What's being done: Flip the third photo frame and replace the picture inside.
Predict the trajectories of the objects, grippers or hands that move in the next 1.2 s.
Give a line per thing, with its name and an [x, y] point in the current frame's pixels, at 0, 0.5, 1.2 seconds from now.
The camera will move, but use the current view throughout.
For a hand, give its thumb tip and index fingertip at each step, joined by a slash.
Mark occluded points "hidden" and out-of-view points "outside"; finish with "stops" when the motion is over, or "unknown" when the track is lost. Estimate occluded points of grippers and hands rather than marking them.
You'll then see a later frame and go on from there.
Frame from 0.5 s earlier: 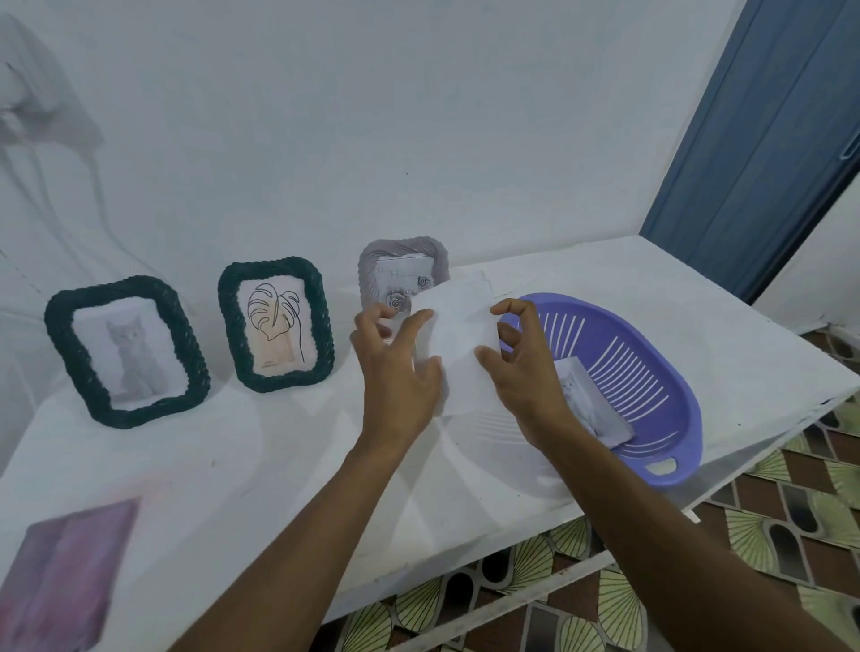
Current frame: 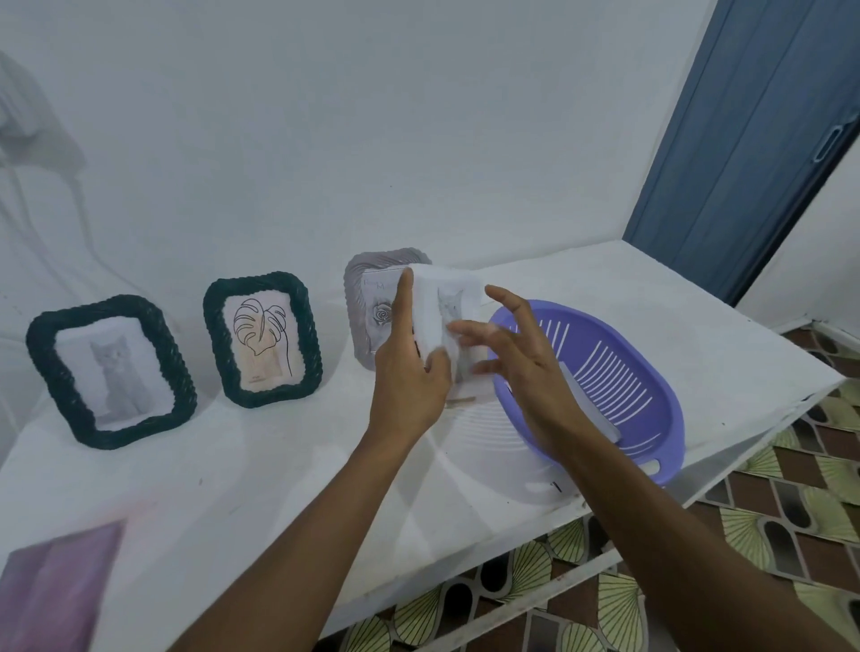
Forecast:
white cat photo print: [454, 333] [528, 337] [540, 408]
purple plastic basket: [591, 387] [591, 387] [569, 389]
left hand: [437, 347]/[405, 271] [509, 359]/[517, 305] [485, 382]/[480, 365]
right hand: [483, 323]/[482, 295] [555, 332]/[546, 308] [553, 401]/[541, 372]

